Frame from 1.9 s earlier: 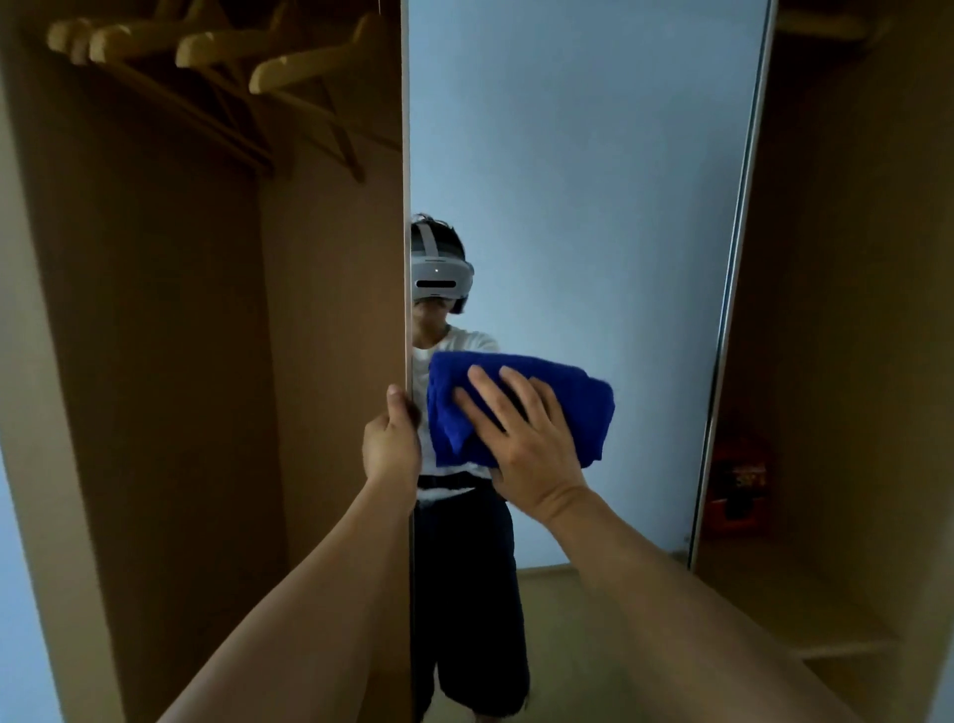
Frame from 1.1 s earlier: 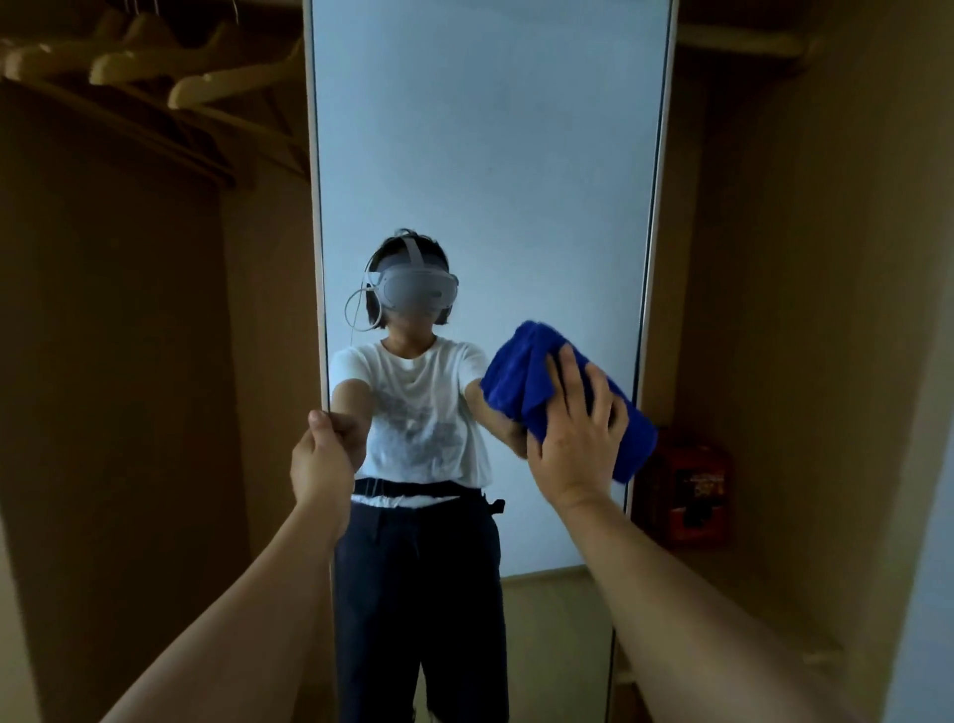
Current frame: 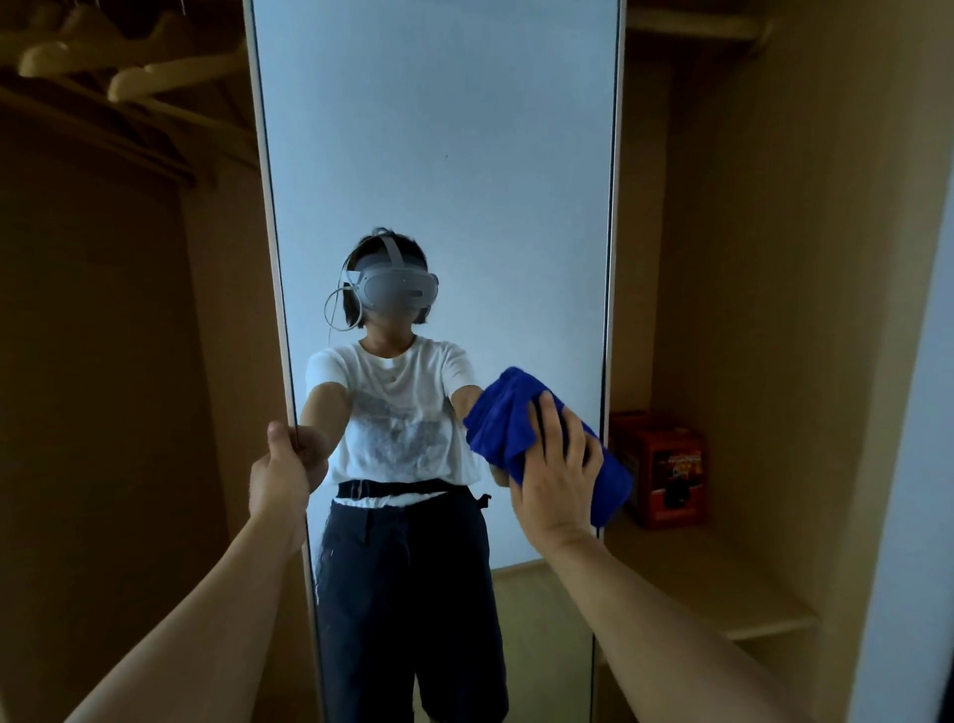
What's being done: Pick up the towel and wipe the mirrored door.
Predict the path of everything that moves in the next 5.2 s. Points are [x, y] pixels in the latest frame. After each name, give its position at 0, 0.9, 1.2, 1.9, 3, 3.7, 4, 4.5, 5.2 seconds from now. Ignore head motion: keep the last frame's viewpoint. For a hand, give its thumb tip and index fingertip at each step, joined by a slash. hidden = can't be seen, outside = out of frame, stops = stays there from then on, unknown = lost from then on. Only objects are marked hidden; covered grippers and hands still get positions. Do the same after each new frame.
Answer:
blue towel: [552, 444] [409, 448] [387, 479] [415, 584] [448, 495] [543, 449] [562, 408] [571, 502] [550, 624]
framed mirrored door: [444, 350] [458, 350] [459, 356] [461, 359] [456, 352] [448, 345] [452, 342] [446, 362] [445, 421]
left hand: [271, 424]/[298, 444] [283, 440]/[312, 455] [273, 436]/[307, 456] [275, 433]/[304, 455] [275, 440]/[298, 458] [284, 479]/[302, 490] [289, 489]/[313, 498] [289, 566]/[307, 576] [292, 644]/[307, 649]
right hand: [511, 471]/[531, 408] [385, 462]/[351, 424] [358, 501]/[323, 465] [405, 620]/[356, 603] [437, 511]/[393, 493] [524, 469]/[508, 416] [546, 419]/[553, 367] [554, 521]/[569, 467] [525, 644]/[539, 594]

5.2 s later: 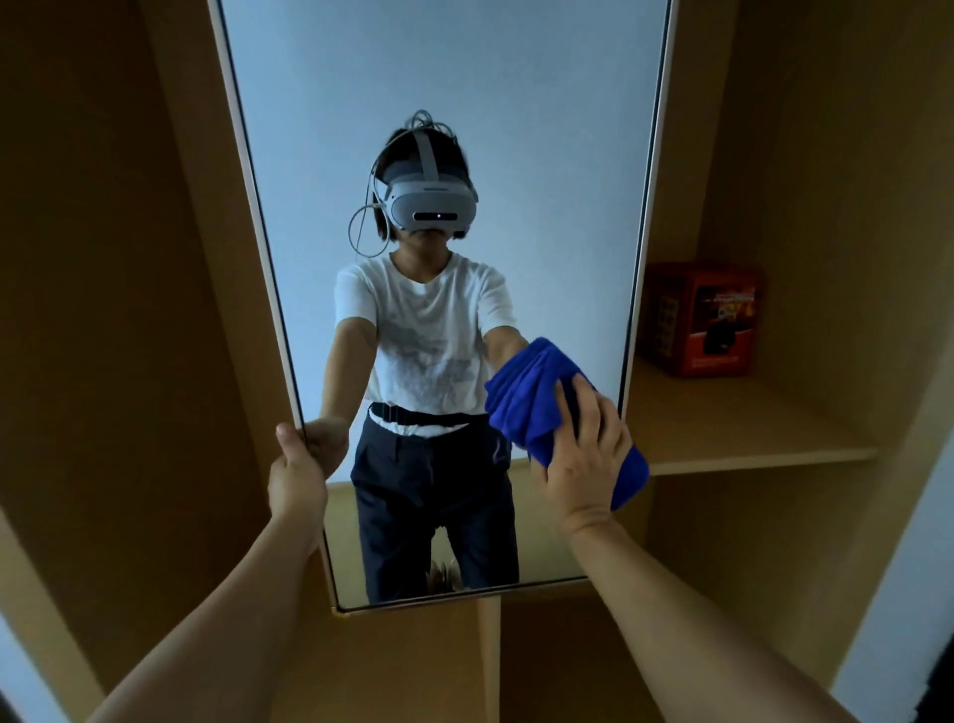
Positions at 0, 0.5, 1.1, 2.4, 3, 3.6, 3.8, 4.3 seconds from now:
blue towel: [566, 420] [517, 382] [436, 388] [420, 605] [433, 596] [499, 600] [469, 610] [575, 553]
framed mirrored door: [450, 201] [461, 233] [471, 275] [471, 334] [465, 322] [463, 325] [457, 326] [455, 319]
left hand: [276, 425]/[300, 446] [281, 448]/[306, 462] [296, 496]/[325, 507] [299, 511]/[339, 523] [296, 505]/[340, 519] [291, 505]/[324, 521] [291, 504]/[320, 510] [296, 506]/[320, 504]
right hand: [536, 446]/[555, 382] [482, 402]/[488, 341] [410, 407]/[393, 352] [404, 638]/[370, 611] [418, 623]/[382, 597] [475, 623]/[449, 592] [458, 627]/[425, 601] [543, 559]/[567, 516]

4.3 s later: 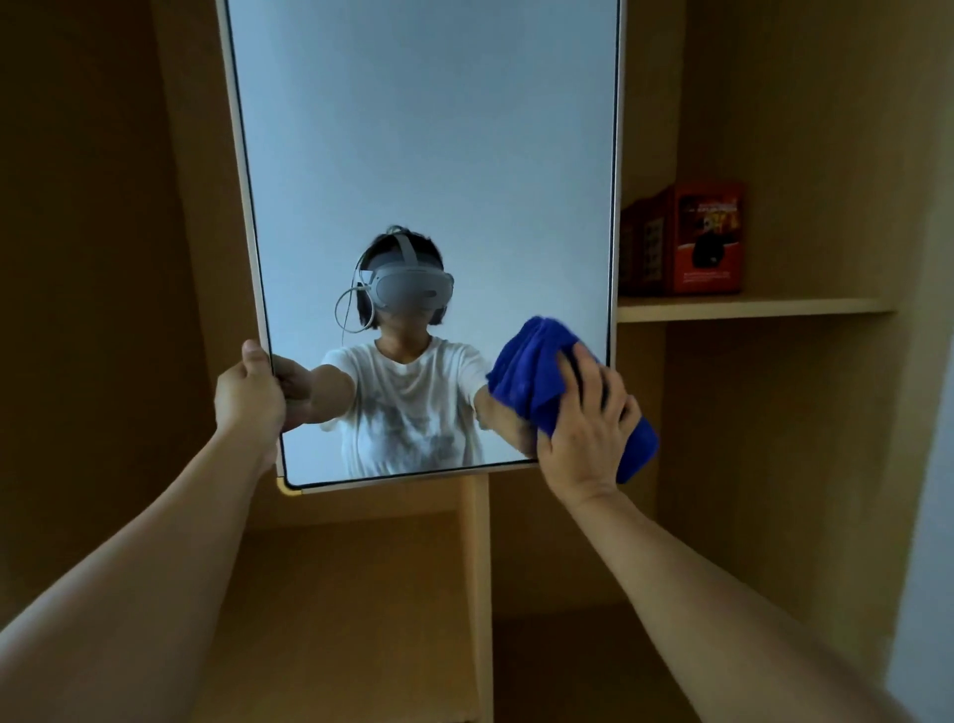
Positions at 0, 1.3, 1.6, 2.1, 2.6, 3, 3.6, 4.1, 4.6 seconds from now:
blue towel: [574, 397] [369, 474] [366, 492] [497, 420] [477, 378] [475, 411] [392, 428] [384, 446] [376, 451]
framed mirrored door: [429, 119] [435, 122] [433, 140] [436, 129] [433, 112] [434, 112] [440, 136] [439, 105] [443, 117]
left hand: [243, 340]/[274, 358] [246, 348]/[295, 388] [244, 347]/[292, 384] [244, 345]/[285, 381] [243, 344]/[276, 370] [241, 348]/[277, 376] [244, 346]/[280, 379] [249, 348]/[293, 385] [243, 342]/[291, 379]
right hand: [537, 411]/[562, 354] [335, 510]/[307, 455] [346, 528]/[303, 475] [465, 449]/[465, 380] [480, 351]/[500, 324] [456, 395]/[461, 343] [355, 412]/[344, 400] [356, 480]/[301, 440] [344, 493]/[292, 451]

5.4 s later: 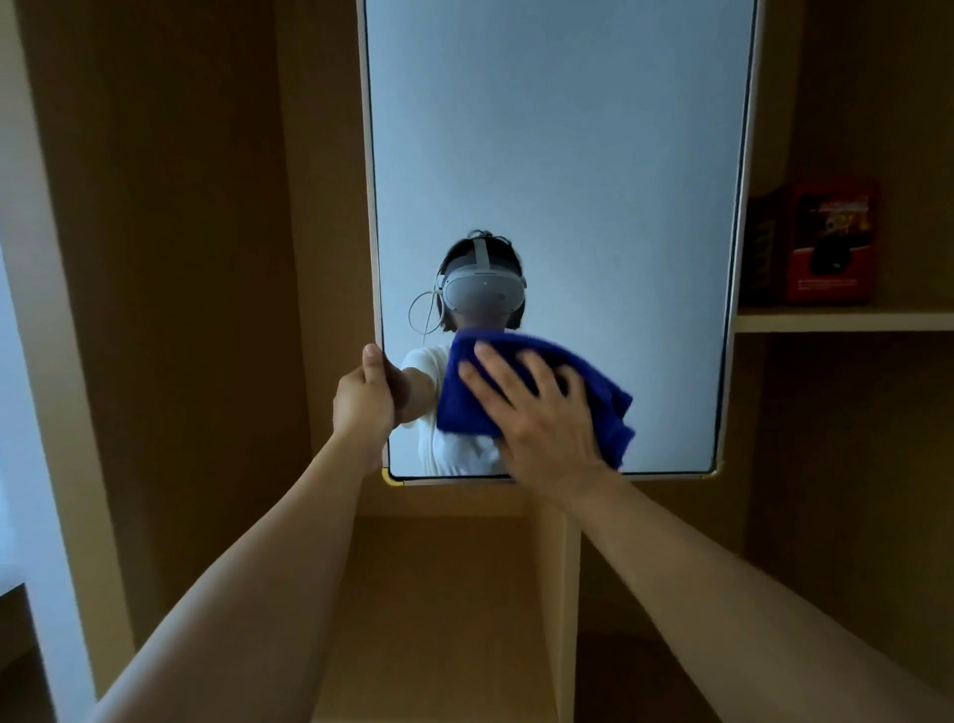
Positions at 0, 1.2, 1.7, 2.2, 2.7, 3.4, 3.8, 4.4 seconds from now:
blue towel: [534, 395] [657, 423] [682, 326] [600, 254] [501, 388] [464, 167] outside outside
framed mirrored door: [558, 119] [546, 120] [546, 118] [550, 104] [557, 104] [574, 50] outside outside
left hand: [363, 345]/[376, 364] [363, 343]/[383, 369] [361, 343]/[381, 367] [365, 342]/[396, 378] [368, 341]/[401, 375] [380, 261]/[408, 278] [353, 34]/[396, 78] outside
right hand: [498, 429]/[472, 360] [604, 445]/[621, 377] [624, 328]/[669, 266] [542, 270]/[567, 193] [470, 425]/[436, 360] [432, 194]/[392, 139] outside outside

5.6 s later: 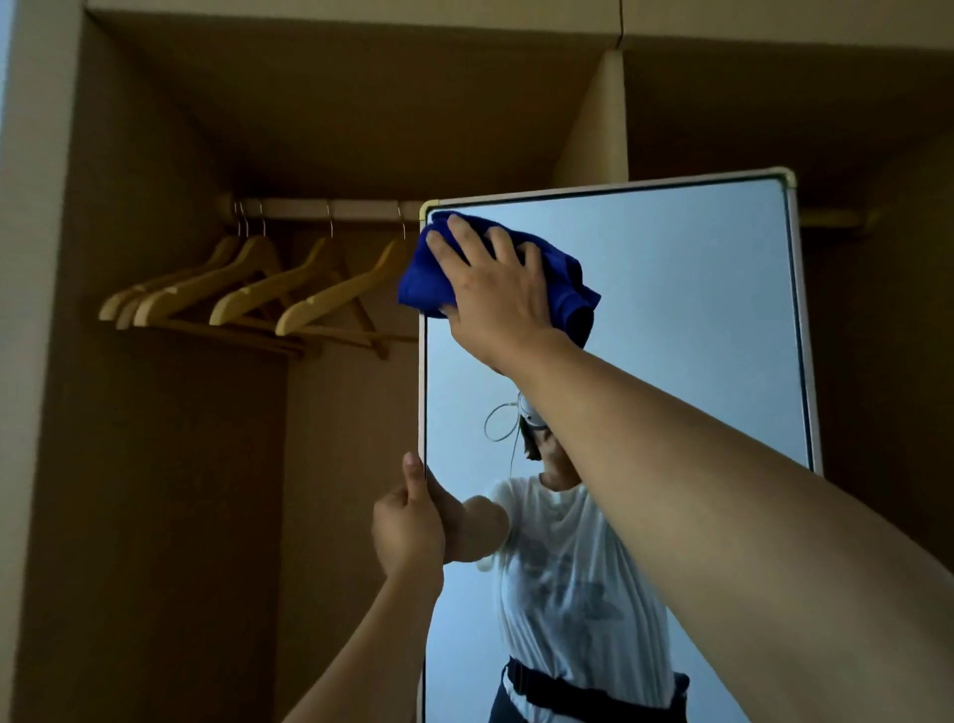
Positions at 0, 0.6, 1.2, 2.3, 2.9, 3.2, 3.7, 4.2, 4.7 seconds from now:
blue towel: [499, 276] [542, 248] [732, 264] [636, 595] [654, 380] [626, 489] [598, 714] [657, 639] [676, 540]
framed mirrored door: [614, 552] [612, 546] [600, 559] [598, 598] [607, 579] [603, 548] [596, 547] [593, 547] [590, 557]
left hand: [401, 455]/[432, 494] [402, 455]/[429, 496] [398, 458]/[419, 501] [395, 499]/[399, 521] [399, 557]/[421, 580] [397, 558]/[420, 581] [398, 559]/[414, 572] [398, 584]/[407, 599] [392, 652]/[433, 688]
right hand: [449, 298]/[438, 223] [488, 264]/[492, 189] [674, 241]/[721, 167] [566, 620]/[588, 526] [599, 401]/[612, 323] [567, 513]/[572, 436] outside/[523, 679] [622, 687]/[579, 602] [627, 559]/[646, 482]

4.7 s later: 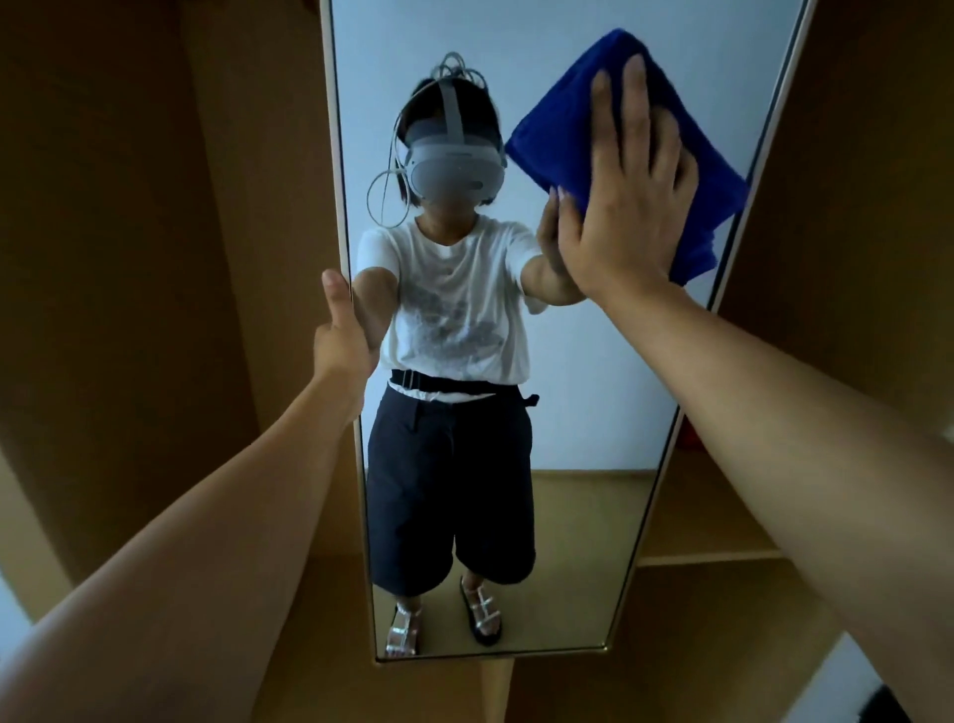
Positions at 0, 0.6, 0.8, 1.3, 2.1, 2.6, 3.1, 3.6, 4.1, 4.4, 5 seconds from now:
blue towel: [626, 157] [528, 430] [535, 452] [640, 345] [619, 508] [583, 589] [546, 624] [645, 563] [672, 598] [709, 574] [780, 396]
framed mirrored door: [534, 209] [532, 248] [532, 256] [527, 244] [511, 319] [509, 378] [508, 390] [511, 312] [511, 296] [514, 269] [546, 191]
left hand: [322, 269]/[374, 326] [335, 337]/[363, 366] [336, 344]/[372, 384] [336, 349]/[367, 388] [339, 423]/[370, 442] [343, 448]/[375, 462] [340, 448]/[378, 467] [343, 452]/[365, 468] [330, 483]/[368, 496] unknown
right hand: [569, 183]/[609, 82] [498, 458]/[472, 407] [507, 479]/[473, 436] [591, 355]/[635, 295] [583, 508]/[638, 478] [560, 575]/[622, 579] [537, 610]/[597, 615] [664, 527]/[662, 520] [686, 547]/[664, 555] [727, 516]/[695, 525] [812, 331]/[763, 341]

